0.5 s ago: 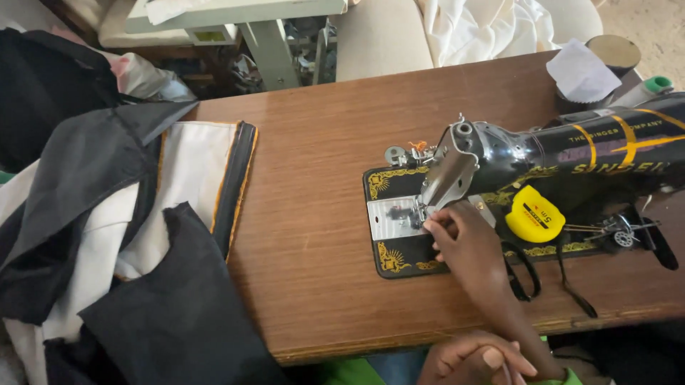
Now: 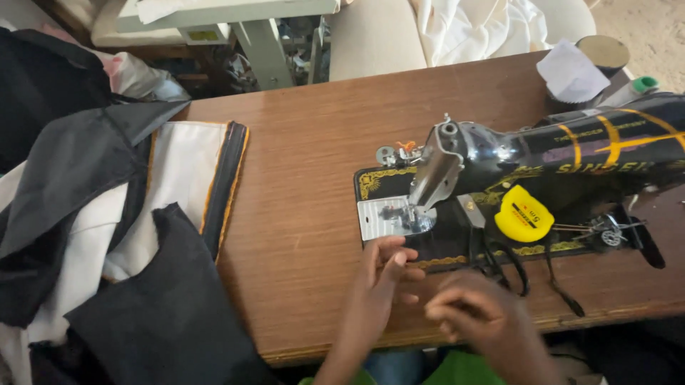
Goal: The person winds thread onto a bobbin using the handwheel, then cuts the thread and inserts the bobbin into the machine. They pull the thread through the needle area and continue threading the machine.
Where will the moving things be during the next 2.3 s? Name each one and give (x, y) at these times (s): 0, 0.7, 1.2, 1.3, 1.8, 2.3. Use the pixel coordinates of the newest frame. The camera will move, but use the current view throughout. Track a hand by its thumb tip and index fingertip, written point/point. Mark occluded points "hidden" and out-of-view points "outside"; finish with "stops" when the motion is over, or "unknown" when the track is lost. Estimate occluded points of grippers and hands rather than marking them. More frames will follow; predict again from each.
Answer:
thin white sewing thread: (422, 287) (418, 215) (431, 212) (426, 212) (426, 217) (420, 211)
left hand: (400, 253)/(404, 243) (403, 248)/(417, 225) (423, 245)/(427, 226) (419, 244)/(417, 223) (397, 241)/(412, 234) (403, 248)/(409, 217)
right hand: (433, 309)/(432, 318) (443, 141)/(420, 137) (472, 128)/(426, 107) (468, 129)/(426, 109) stops

